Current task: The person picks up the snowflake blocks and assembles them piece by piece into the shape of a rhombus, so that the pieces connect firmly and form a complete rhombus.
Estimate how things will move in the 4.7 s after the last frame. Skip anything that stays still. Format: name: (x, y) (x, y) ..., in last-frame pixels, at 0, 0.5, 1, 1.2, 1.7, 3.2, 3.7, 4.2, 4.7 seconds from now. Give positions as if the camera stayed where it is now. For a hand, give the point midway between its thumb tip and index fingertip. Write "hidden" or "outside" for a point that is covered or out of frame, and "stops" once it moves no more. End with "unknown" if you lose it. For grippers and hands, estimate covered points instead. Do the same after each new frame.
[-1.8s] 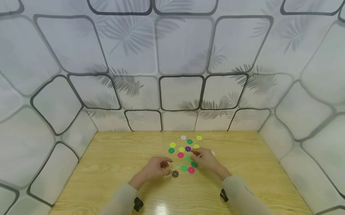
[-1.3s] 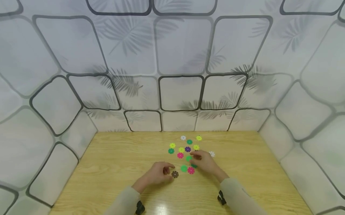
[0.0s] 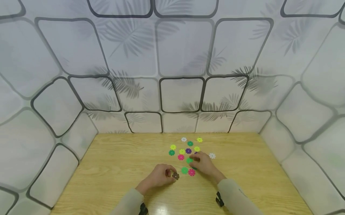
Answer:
brown snowflake block: (176, 176) (176, 176) (177, 177) (177, 176) (173, 162) (175, 152) stops
light green snowflake block: (189, 161) (190, 160) (192, 160) (192, 159) (189, 157) (182, 152) stops
left hand: (176, 177) (176, 177) (176, 176) (175, 175) (172, 162) (175, 150) stops
right hand: (189, 160) (189, 160) (191, 159) (191, 159) (190, 157) (182, 152) stops

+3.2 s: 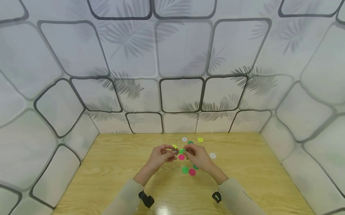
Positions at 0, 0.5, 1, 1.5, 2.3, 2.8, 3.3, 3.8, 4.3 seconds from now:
right hand: (183, 152) (182, 153) (181, 152) (181, 151) (185, 151) (193, 157) (197, 163) (196, 165) (195, 166)

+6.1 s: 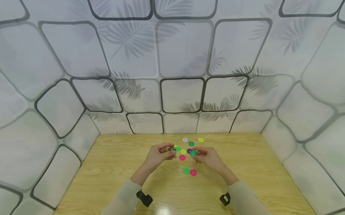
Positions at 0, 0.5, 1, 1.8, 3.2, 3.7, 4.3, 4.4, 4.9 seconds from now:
teal snowflake block: (193, 153) (190, 151) (187, 150) (186, 150) (184, 150) (183, 151) (181, 151) stops
left hand: (175, 148) (176, 149) (176, 149) (177, 150) (181, 152) (183, 152) (181, 152) stops
right hand: (192, 153) (188, 150) (186, 149) (185, 149) (183, 149) (185, 148) (187, 149) (189, 150) (191, 162)

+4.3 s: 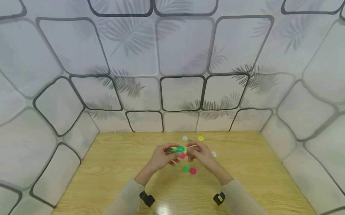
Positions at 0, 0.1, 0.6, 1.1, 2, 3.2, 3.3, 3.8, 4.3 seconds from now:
pink snowflake block: (193, 171) (193, 171) (193, 171) (192, 171) (193, 170) (192, 161) (192, 159) (191, 152) (191, 148)
right hand: (187, 148) (188, 149) (191, 161) (192, 166) (190, 171) (191, 162) (192, 159) (191, 153) (189, 149)

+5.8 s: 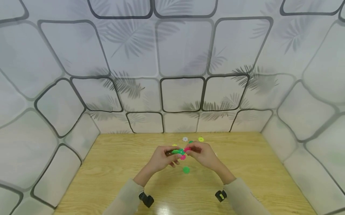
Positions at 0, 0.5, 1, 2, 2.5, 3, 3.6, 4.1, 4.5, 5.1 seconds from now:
brown snowflake block: (169, 153) (169, 153) (170, 154) (173, 163) (174, 169) (175, 168) (169, 166) (168, 165) (168, 165) hidden
light green snowflake block: (175, 152) (176, 152) (176, 152) (177, 159) (178, 163) (178, 162) (173, 160) (172, 160) hidden hidden
teal snowflake block: (181, 152) (182, 152) (183, 151) (183, 157) (183, 160) (182, 159) (176, 157) (176, 156) (176, 156) hidden
pink snowflake block: (187, 149) (188, 149) (188, 149) (186, 151) (185, 153) (182, 151) (179, 148) stops
right hand: (185, 151) (186, 152) (186, 152) (185, 151) (185, 151) (187, 149) (188, 160) (187, 168) stops

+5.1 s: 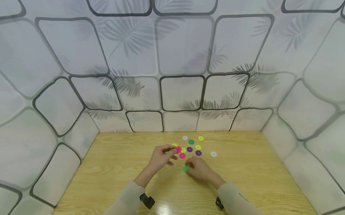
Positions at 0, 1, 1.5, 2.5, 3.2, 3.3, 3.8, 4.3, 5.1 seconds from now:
light green snowflake block: hidden (169, 158) (167, 154) (168, 154) (170, 155) (170, 155) (170, 155) (170, 154) (175, 165)
light green snowflake block: (186, 168) (187, 166) (189, 156) (184, 149) stops
right hand: (185, 168) (188, 165) (189, 155) (186, 150) stops

